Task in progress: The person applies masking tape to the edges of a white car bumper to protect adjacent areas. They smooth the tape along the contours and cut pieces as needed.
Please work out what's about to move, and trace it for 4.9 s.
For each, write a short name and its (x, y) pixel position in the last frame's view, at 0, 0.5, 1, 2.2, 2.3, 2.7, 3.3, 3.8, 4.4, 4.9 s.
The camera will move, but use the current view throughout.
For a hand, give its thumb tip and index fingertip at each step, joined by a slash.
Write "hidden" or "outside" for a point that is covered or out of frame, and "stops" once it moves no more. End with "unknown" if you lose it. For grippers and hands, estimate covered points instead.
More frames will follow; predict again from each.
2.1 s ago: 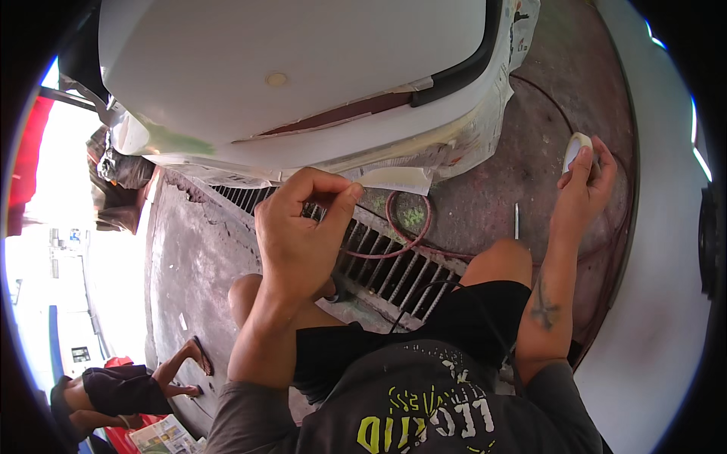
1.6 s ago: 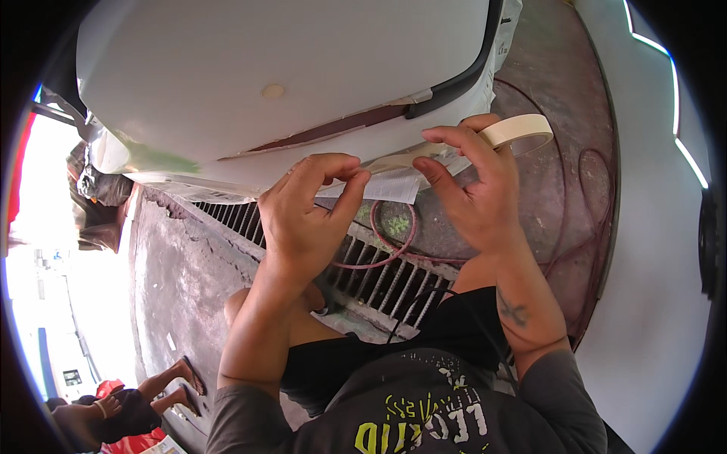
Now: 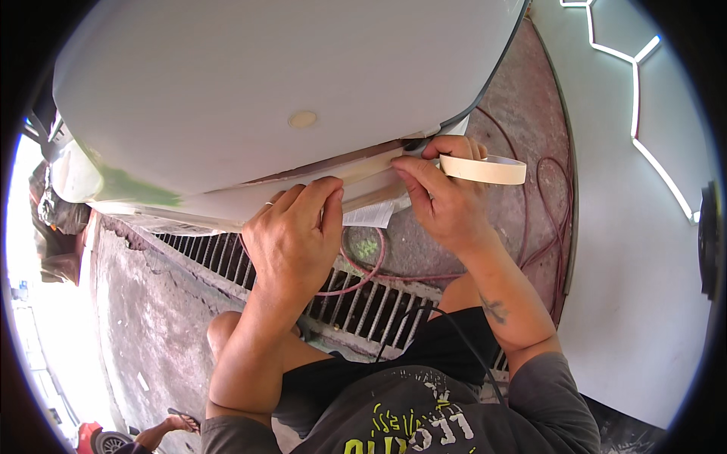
roll of cream masking tape: (483, 169) (486, 169) (484, 172) (490, 167) (489, 168) (486, 169) (491, 165) (492, 161) (514, 189) (541, 204)
short strip of masking tape: (368, 168) (370, 165) (369, 164) (372, 160) stops
left hand: (333, 191)/(333, 184) (335, 187)/(334, 180) (337, 188)/(335, 177) (342, 178)/(336, 174) (344, 180)/(337, 176) (345, 177)/(341, 173) (339, 168)/(341, 171) (355, 169)/(343, 183) (344, 170)/(320, 183) (318, 168)/(301, 186)
right hand: (406, 174)/(402, 165) (404, 172)/(404, 162) (404, 172)/(404, 159) (413, 168)/(403, 156) (410, 167)/(402, 155) (400, 162)/(403, 154) (401, 160)/(404, 156) (384, 161)/(411, 153) (416, 169)/(446, 168) (493, 183)/(503, 178)

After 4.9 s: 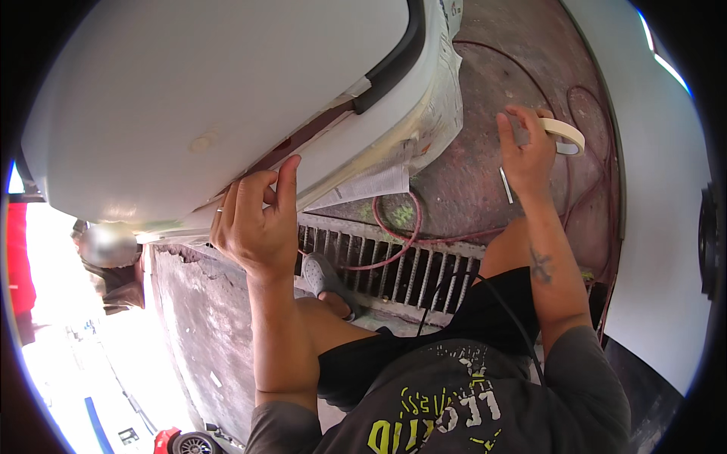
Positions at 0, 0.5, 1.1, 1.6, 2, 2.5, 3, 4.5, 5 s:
roll of cream masking tape: (562, 137) (539, 204) (535, 196) (527, 183) (522, 182) (490, 125) (463, 111) (490, 85) (529, 104)
slim metal utility knife: (507, 185) (503, 188) (517, 172) (497, 168) (472, 175) (361, 157) (343, 151) (371, 125) (395, 119)
left hand: (288, 160)/(274, 182) (260, 215)/(253, 237) (364, 297)/(355, 292) (395, 273)/(387, 260) (405, 282)/(398, 268) stops
right hand: (500, 122)/(512, 115) (511, 203)/(519, 198) (513, 188)/(514, 187) (513, 189)/(509, 188) (498, 199)/(498, 198) (424, 167)/(404, 150) (408, 153)/(382, 140) (433, 127)/(416, 110) (463, 137)/(442, 115)

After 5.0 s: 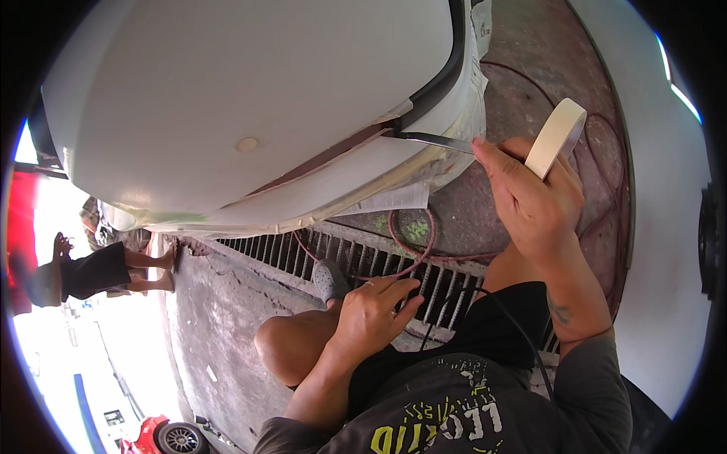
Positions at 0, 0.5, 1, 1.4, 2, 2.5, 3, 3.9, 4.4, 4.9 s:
roll of cream masking tape: (557, 138) (561, 134) (596, 225) (541, 264) (545, 247) (554, 252) (508, 223) (434, 272) (408, 272) (491, 215)
slim metal utility knife: (435, 141) (438, 143) (576, 185) (548, 227) (526, 221) (533, 219) (533, 221) stops
left hand: (418, 300)/(414, 284) (418, 298)/(415, 281) (341, 199)/(303, 195) (361, 139)/(396, 84) (266, 237)/(215, 222) (269, 249)/(254, 234) (396, 262)/(387, 259) (414, 288)/(406, 256) (390, 274)/(385, 264) (279, 223)/(275, 223)
right hand: (493, 163)/(478, 142) (496, 173)/(483, 147) (582, 207)/(582, 203) (546, 243)/(545, 244) (529, 234)/(534, 227) (538, 243)/(544, 231) (503, 252)/(504, 222) (417, 302)/(420, 276) (409, 304)/(409, 284) (491, 239)/(463, 216)

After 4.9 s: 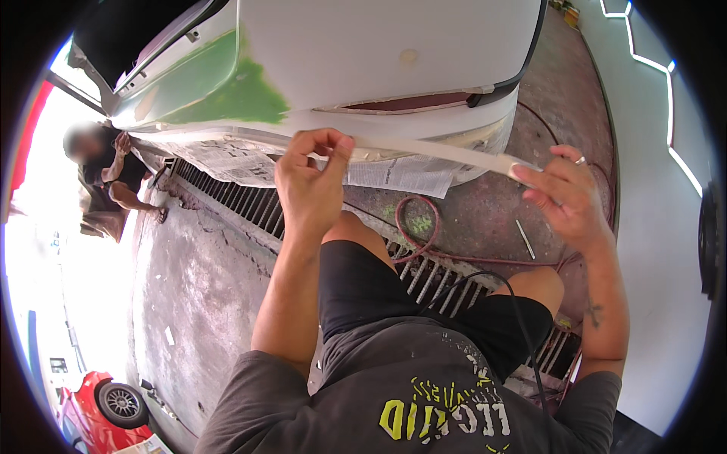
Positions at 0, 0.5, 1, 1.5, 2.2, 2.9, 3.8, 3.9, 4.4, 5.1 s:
roll of cream masking tape: (530, 175) (563, 129) (556, 126) (556, 125) (554, 123) (558, 131) (543, 113) (543, 112) (540, 107) (534, 96)
left hand: (355, 145)/(348, 146) (339, 112)/(331, 114) (334, 109)/(329, 114) (335, 110)/(330, 114) (306, 116)/(296, 127) (344, 108)/(244, 92) (414, 101)/(392, 35) (430, 100)/(420, 32) (465, 98)/(491, 41) (478, 97)/(506, 34)
right hand: (526, 197)/(514, 169) (559, 138)/(546, 115) (550, 134)/(537, 112) unknown

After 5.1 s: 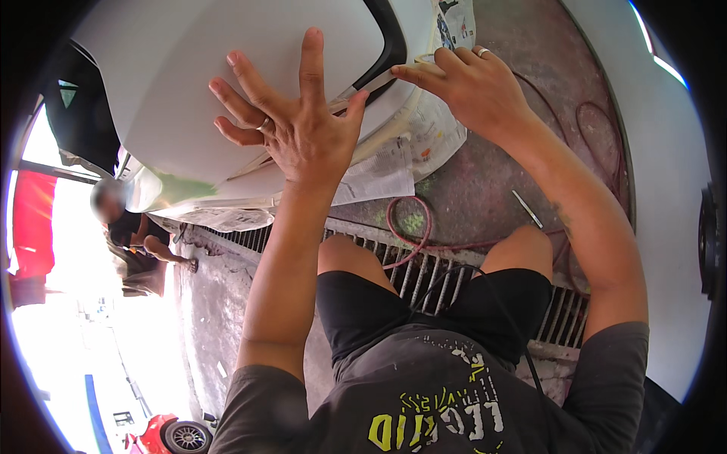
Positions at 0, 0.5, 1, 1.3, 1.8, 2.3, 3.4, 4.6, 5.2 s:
roll of cream masking tape: (429, 65) (481, 130) (516, 193) (469, 226) (472, 232) (478, 231) (395, 206) (438, 101) (437, 101)
left hand: (363, 99)/(325, 34) (355, 100)/(365, 30) (351, 111)/(319, 49) (338, 120)/(309, 58) (333, 109)/(300, 46) (339, 111)/(308, 47) (321, 202)/(322, 200) (271, 166)/(265, 164) (271, 163)/(261, 174)
right hand: (441, 78)/(400, 65) (529, 22)/outside (520, 194)/(508, 175) (470, 231)/(461, 215) (473, 229)/(466, 219) (479, 230)/(474, 220) (408, 231)/(380, 198) (446, 115)/(409, 97) (445, 116)/(410, 99)

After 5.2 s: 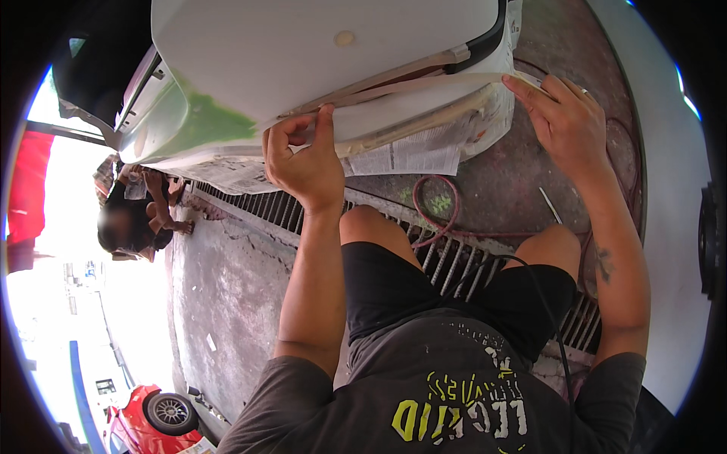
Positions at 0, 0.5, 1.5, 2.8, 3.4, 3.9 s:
roll of cream masking tape: (530, 86) (531, 88) (527, 71) (518, 63) hidden hidden
left hand: (326, 111)/(313, 122) (319, 118)/(246, 103) (350, 102)/(248, 47) (435, 73)/outside (458, 67)/outside (455, 64)/outside
right hand: (531, 102)/(507, 77) (530, 104)/(507, 80) (528, 87)/(497, 66) (519, 78)/(494, 57) (510, 74)/(495, 59) (604, 61)/(595, 49)

